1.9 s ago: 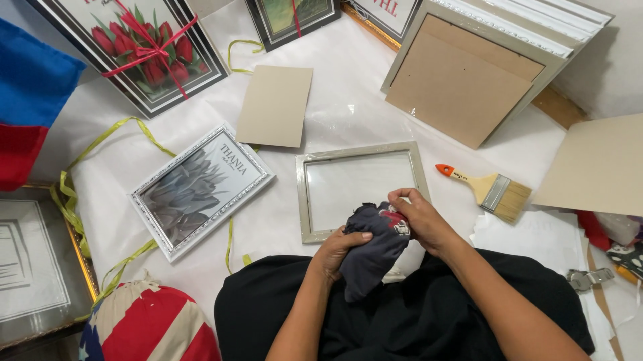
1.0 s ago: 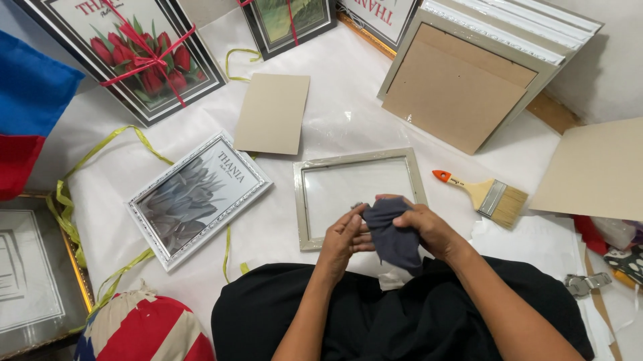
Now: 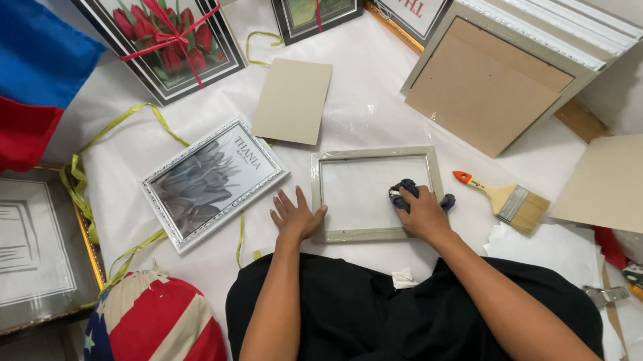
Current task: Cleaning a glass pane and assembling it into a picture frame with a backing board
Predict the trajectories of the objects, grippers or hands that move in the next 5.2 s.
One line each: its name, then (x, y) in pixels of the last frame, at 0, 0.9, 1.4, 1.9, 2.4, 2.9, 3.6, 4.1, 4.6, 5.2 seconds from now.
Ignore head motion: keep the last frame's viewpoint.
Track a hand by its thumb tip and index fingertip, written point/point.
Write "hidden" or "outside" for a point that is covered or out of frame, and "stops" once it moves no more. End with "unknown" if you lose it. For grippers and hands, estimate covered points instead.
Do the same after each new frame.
dark navy cloth: (414, 197) (423, 200) (408, 203) (356, 173) (360, 205) (373, 167) (384, 214) (396, 168) (411, 207) (410, 179)
right hand: (402, 212)/(402, 191) (422, 215)/(405, 210) (399, 218)/(389, 205) (343, 185)/(334, 174) (347, 220)/(338, 212) (361, 179)/(351, 167) (378, 225)/(364, 219) (388, 177)/(377, 169) (404, 219)/(390, 210) (404, 190)/(396, 176)

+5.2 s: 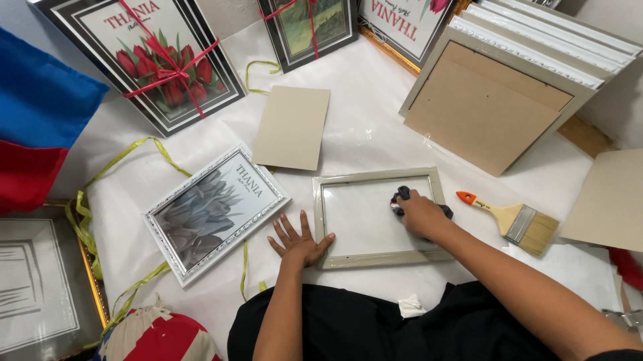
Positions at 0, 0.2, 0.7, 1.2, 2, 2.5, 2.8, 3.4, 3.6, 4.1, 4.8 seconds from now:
dark navy cloth: (414, 203) (422, 243) (420, 217) (444, 265) (388, 229) (390, 218) (350, 215) (425, 211) (395, 212) (377, 211) (361, 235)
left hand: (332, 231)/(301, 213) (333, 231)/(301, 213) (333, 231)/(301, 213) (332, 231)/(302, 213) (330, 227)/(301, 214) (341, 242)/(302, 213) (339, 245)/(300, 212) (341, 242)/(301, 212) (341, 242)/(301, 213) (339, 243)/(300, 212) (328, 223)/(300, 212)
right hand: (408, 215)/(400, 200) (419, 246)/(417, 235) (411, 189)/(419, 189) (425, 246)/(440, 242) (382, 228)/(379, 211) (382, 217)/(387, 209) (331, 219)/(328, 204) (416, 208)/(424, 192) (382, 210)/(389, 200) (366, 219)/(361, 206) (345, 259)/(343, 251)

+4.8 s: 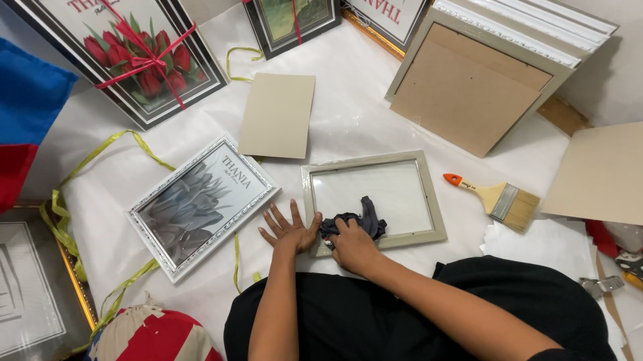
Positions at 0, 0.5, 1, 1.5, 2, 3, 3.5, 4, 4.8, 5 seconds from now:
dark navy cloth: (354, 223) (415, 205) (362, 198) (408, 196) (359, 201) (382, 177) (404, 217) (406, 176) (356, 208) (388, 189)
left hand: (320, 212)/(291, 202) (327, 222)/(292, 203) stops
right hand: (338, 247)/(336, 239) (404, 214)/(405, 209) (350, 215)/(344, 209) (393, 210)/(388, 200) (355, 224)/(350, 219) (374, 195)/(366, 191) (398, 242)/(388, 236) (392, 189)/(386, 183) (348, 230)/(343, 221) (375, 205)/(370, 196)

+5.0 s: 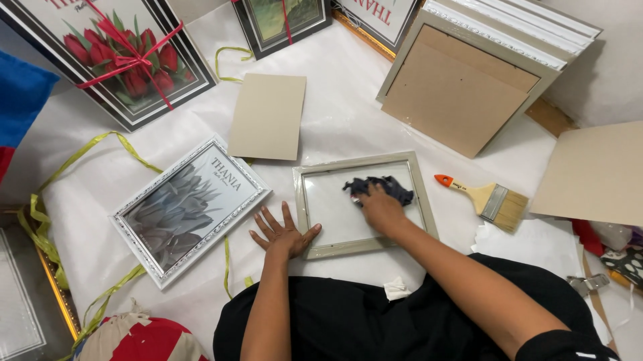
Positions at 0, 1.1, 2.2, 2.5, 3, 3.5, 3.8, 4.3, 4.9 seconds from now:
dark navy cloth: (380, 191) (397, 185) (482, 217) (491, 225) stops
beige backing board: (267, 116) (267, 116) (267, 116) (267, 116) (267, 116) (272, 111) (359, 167) (374, 215) (366, 203)
left hand: (320, 222)/(283, 205) (320, 222)/(282, 204) (320, 221)/(281, 202) (318, 223)/(280, 205) (283, 168)/(267, 173) (266, 140)/(265, 143) (287, 204)/(293, 201) (315, 230)/(311, 228) (314, 223)/(308, 222)
right hand: (367, 207)/(361, 197) (384, 200)/(376, 193) (442, 227)/(435, 214) (408, 218)/(402, 201) (399, 212)/(395, 195) (398, 206)/(395, 188) (436, 147)/(403, 160) (423, 204)/(421, 199) (414, 202)/(417, 182)

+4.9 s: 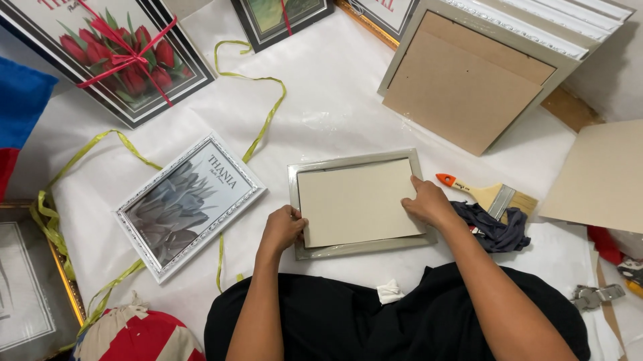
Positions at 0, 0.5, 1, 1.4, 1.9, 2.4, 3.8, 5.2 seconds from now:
left hand: (306, 223)/(300, 222) (302, 216)/(297, 214) (300, 219)/(290, 215) (306, 226)/(288, 223) (305, 226)/(287, 224) (306, 227)/(287, 224) (304, 224)/(288, 221) (333, 174)/(324, 155)
right hand: (409, 203)/(416, 181) (410, 205)/(416, 187) (413, 208)/(425, 186) (411, 211)/(432, 198) (410, 212)/(429, 201) (412, 212)/(432, 196) (410, 215)/(429, 200) (398, 203)/(409, 189)

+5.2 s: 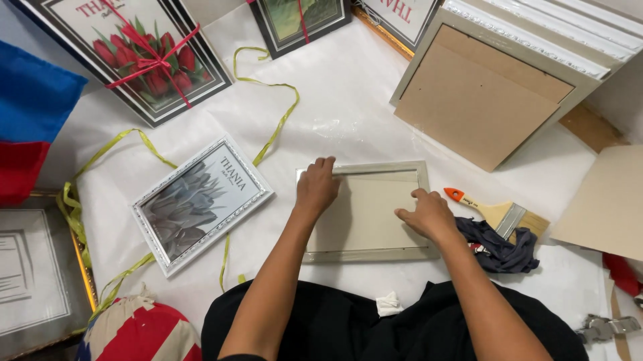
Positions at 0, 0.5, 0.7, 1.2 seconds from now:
clear plastic wrap: (357, 141) (371, 150) (366, 164) (360, 198)
left hand: (338, 180)/(331, 161) (343, 134)/(344, 132) (346, 170)/(346, 165) (344, 232)/(346, 231)
right hand: (403, 212)/(416, 198) (394, 209)/(404, 194) (403, 201)/(414, 188) (378, 235)/(354, 207)

